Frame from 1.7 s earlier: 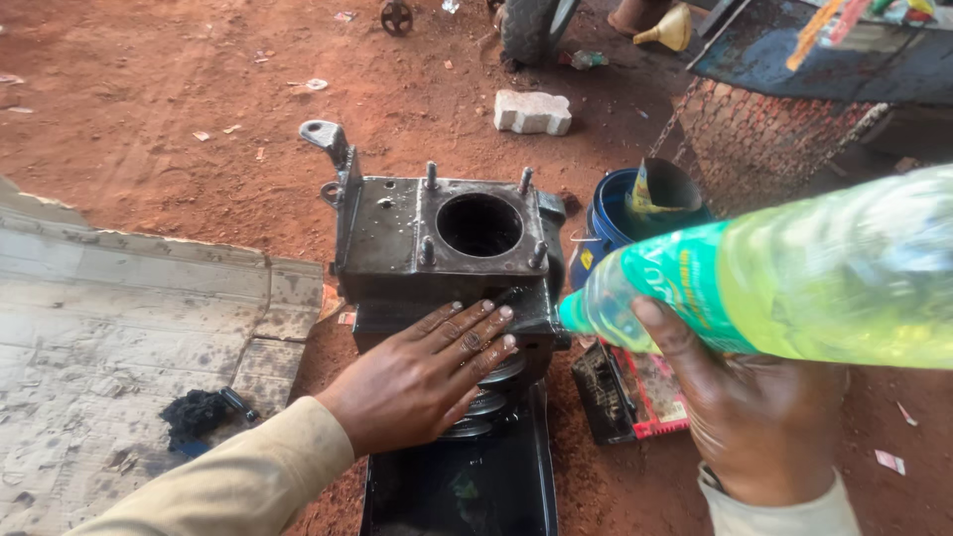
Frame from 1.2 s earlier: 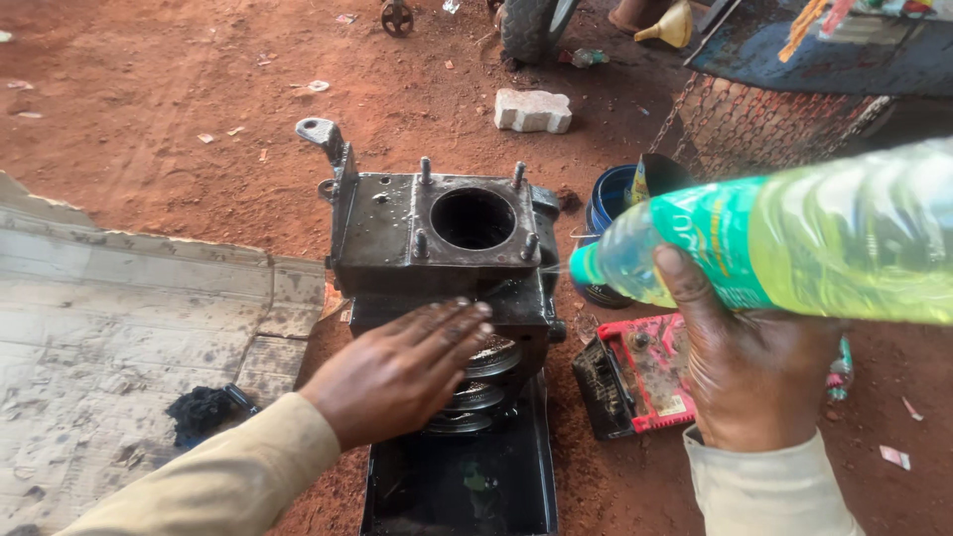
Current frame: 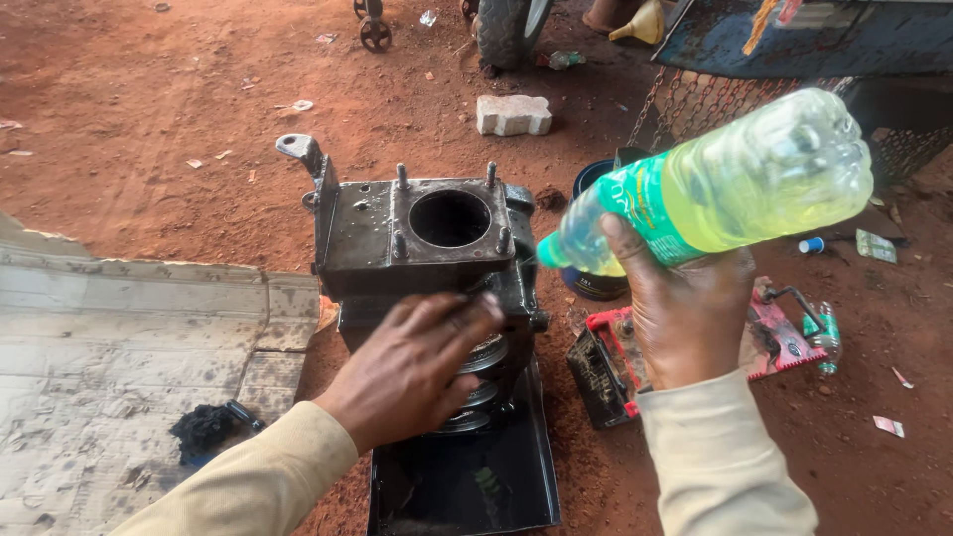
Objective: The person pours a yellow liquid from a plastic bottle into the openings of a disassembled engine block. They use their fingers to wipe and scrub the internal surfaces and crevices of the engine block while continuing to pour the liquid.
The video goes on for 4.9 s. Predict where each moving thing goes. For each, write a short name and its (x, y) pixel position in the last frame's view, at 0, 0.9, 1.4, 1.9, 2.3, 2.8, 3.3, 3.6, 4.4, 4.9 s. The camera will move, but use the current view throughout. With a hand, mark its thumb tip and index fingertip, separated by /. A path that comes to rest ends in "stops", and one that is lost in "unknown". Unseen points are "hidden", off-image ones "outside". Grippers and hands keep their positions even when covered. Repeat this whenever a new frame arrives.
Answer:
plastic bottle with green label and yellow liquid: (712, 189) (650, 251) (541, 292) (527, 301) (517, 303) (535, 332) (529, 322) (534, 312) (525, 343) (527, 336)
left hand: (478, 379)/(495, 307) (385, 333)/(359, 300) (367, 360)/(351, 351) (395, 415)/(367, 351) (416, 392)/(376, 337) (418, 389)/(371, 345) (431, 383)/(377, 327) (417, 372)/(375, 319) (419, 381)/(394, 340) (425, 377)/(385, 339)
right hand: (607, 221)/(634, 198) (525, 273)/(562, 237) (430, 328)/(471, 280) (422, 341)/(464, 291) (430, 348)/(412, 315) (428, 354)/(467, 306) (424, 362)/(444, 313) (458, 347)/(418, 325) (418, 366)/(459, 310) (414, 363)/(461, 311)

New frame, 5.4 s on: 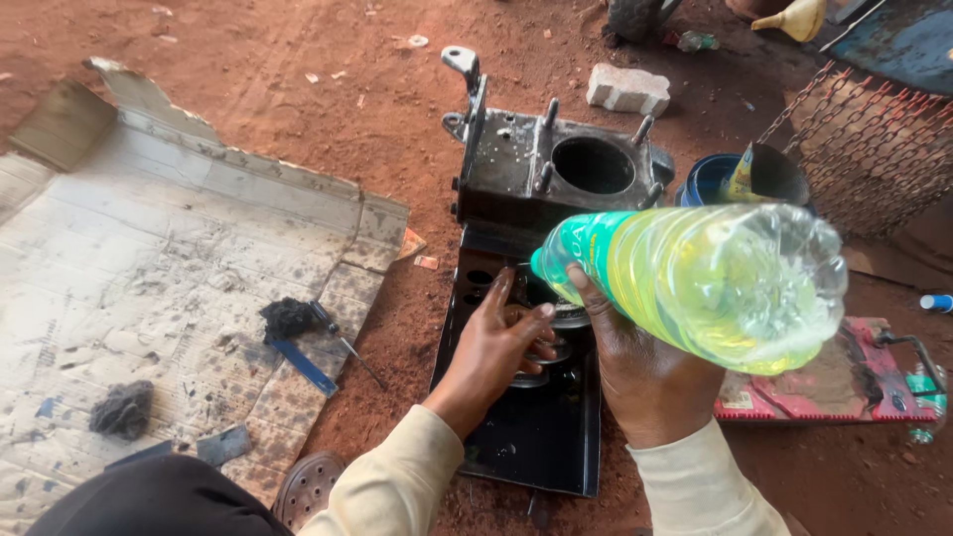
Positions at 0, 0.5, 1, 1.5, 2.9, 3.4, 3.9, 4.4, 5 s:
plastic bottle with green label and yellow liquid: (692, 280) (688, 280) (679, 284) (675, 286) (693, 293) (681, 285) (639, 316) (639, 307) (637, 294)
left hand: (551, 310)/(504, 271) (521, 337)/(499, 282) (499, 372)/(481, 320) (483, 357)/(474, 314) (492, 358)/(487, 321) (476, 368)/(479, 326) (516, 367)/(487, 338) (513, 372)/(498, 337) (509, 357)/(488, 326)
right hand: (566, 286)/(615, 248) (589, 299)/(584, 268) (567, 294)/(616, 257) (563, 301)/(613, 264) (589, 305)/(627, 273) (571, 305)/(614, 273) (553, 329)/(579, 300) (551, 323)/(579, 298) (557, 314)/(589, 285)

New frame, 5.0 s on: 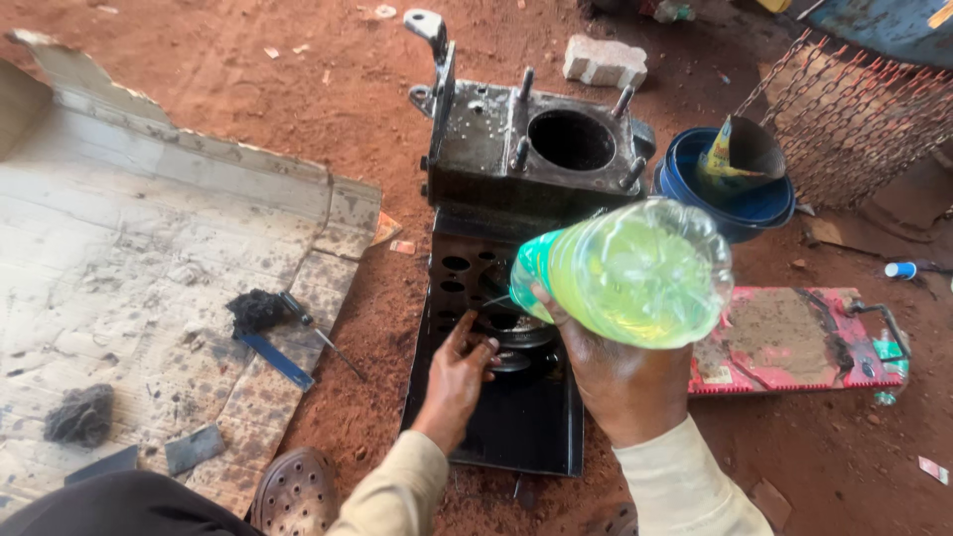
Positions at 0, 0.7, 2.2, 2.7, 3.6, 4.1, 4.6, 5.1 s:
plastic bottle with green label and yellow liquid: (622, 274) (584, 245) (578, 252) (577, 249) (582, 241) (589, 232) (585, 256) (595, 251)
left hand: (493, 341)/(471, 311) (494, 334)/(471, 311) (493, 350)/(478, 321) (483, 352)/(448, 316) (457, 334)/(452, 310) (492, 326)/(457, 284) (429, 290)/(450, 278) (477, 317)/(447, 269)
right hand: (540, 298)/(573, 266) (519, 270)/(542, 251) (519, 278)/(541, 262) (513, 275)/(535, 260) (508, 266)/(534, 242) (509, 267)/(535, 249) (506, 275)/(536, 249) (539, 278)/(525, 247)

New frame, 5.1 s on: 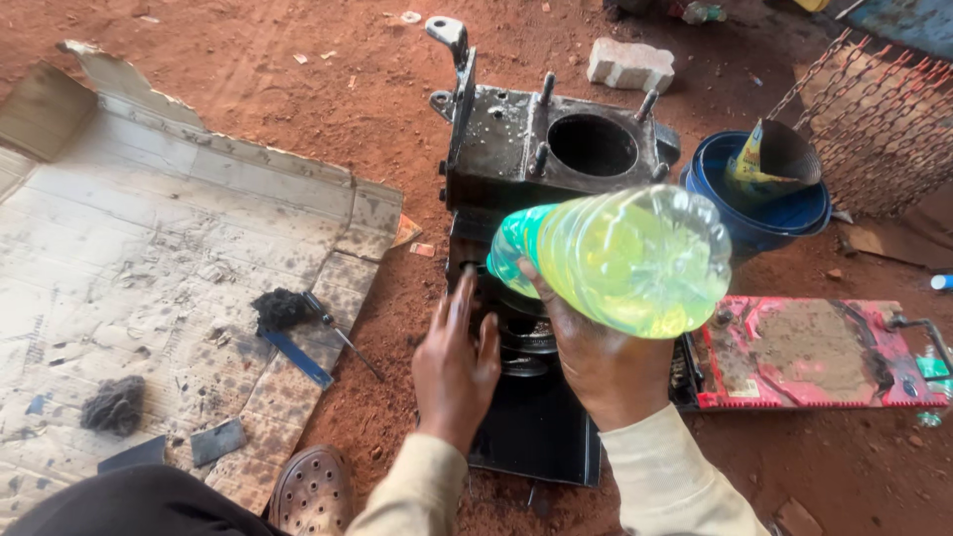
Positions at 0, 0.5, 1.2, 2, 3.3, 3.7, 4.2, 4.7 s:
plastic bottle with green label and yellow liquid: (610, 259) (619, 246) (625, 241) (626, 252) (608, 301) (616, 303) (629, 360) (528, 410)
left hand: (492, 323)/(463, 275) (515, 321)/(473, 269) (501, 319)/(464, 269) (500, 380)/(461, 322) (468, 395)/(471, 375) (498, 369)/(498, 355) (488, 373)/(479, 361) (468, 344)/(478, 357)
right hand: (553, 285)/(539, 255) (530, 272)/(563, 248) (541, 266)/(570, 242) (551, 275)/(581, 251) (538, 314)/(569, 293) (541, 318)/(572, 293) (590, 361)/(632, 345) (522, 436)/(592, 372)

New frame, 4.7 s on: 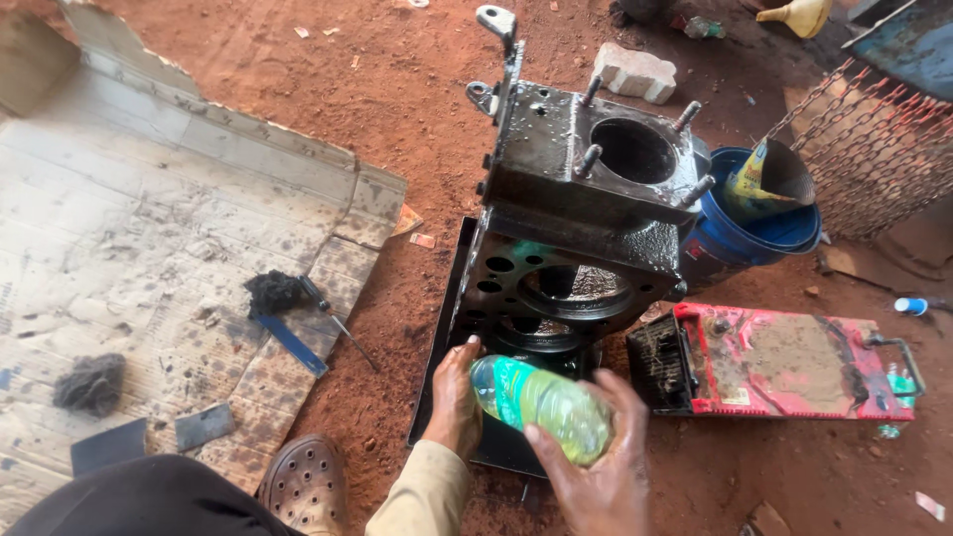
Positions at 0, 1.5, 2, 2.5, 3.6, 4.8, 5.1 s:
plastic bottle with green label and yellow liquid: (542, 405) (581, 406) (578, 402) (583, 403) stops
left hand: (473, 335)/(481, 348) (478, 368)/(464, 325) (497, 372)/(465, 320) (489, 349)/(480, 330) (513, 374)/(485, 337) (501, 366)/(484, 340) (504, 364)/(474, 330)
right hand: (537, 431)/(606, 371) (594, 432)/(620, 399) (595, 430)/(623, 398) stops

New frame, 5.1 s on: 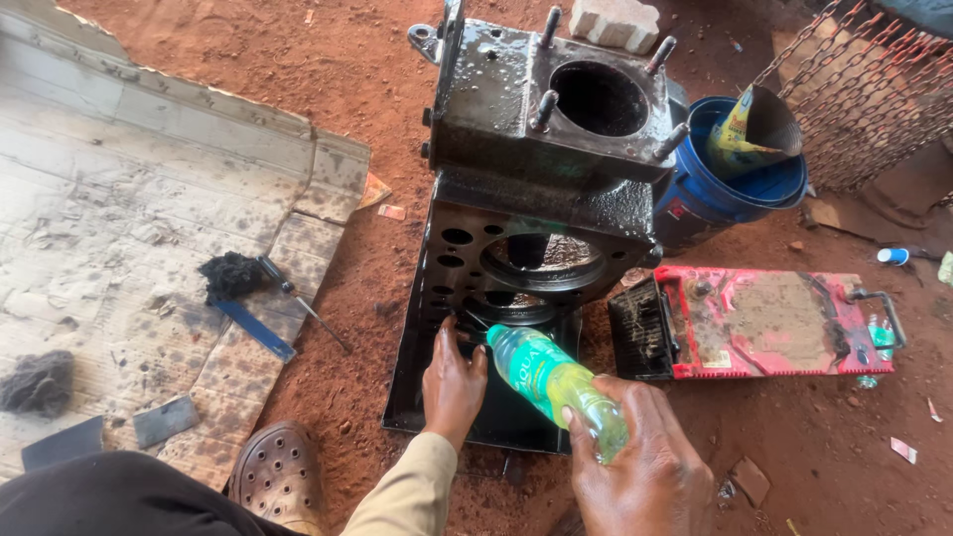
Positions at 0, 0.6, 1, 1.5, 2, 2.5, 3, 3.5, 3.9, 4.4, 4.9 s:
plastic bottle with green label and yellow liquid: (558, 386) (556, 388) (572, 379) (579, 375) (578, 386) (583, 393) (602, 391) (600, 389) (603, 387) (618, 394) (620, 396)
left hand: (480, 348)/(447, 314) (480, 345)/(457, 316) (495, 335)/(477, 300) (494, 333)/(472, 289) (479, 355)/(449, 313) (484, 354)/(458, 312) (472, 342)/(456, 318) (504, 378)/(491, 316) (524, 385)/(522, 319) (518, 376)/(518, 313) (558, 369)/(539, 308)
right hand: (574, 417)/(604, 382) (569, 416)/(601, 383) (589, 417)/(623, 389) (601, 416)/(624, 381) (597, 414)/(626, 380) (596, 410)/(628, 388) (618, 415)/(647, 384) (616, 414)/(652, 384) (617, 410)/(653, 385) (637, 421)/(672, 395) (637, 423)/(677, 394)

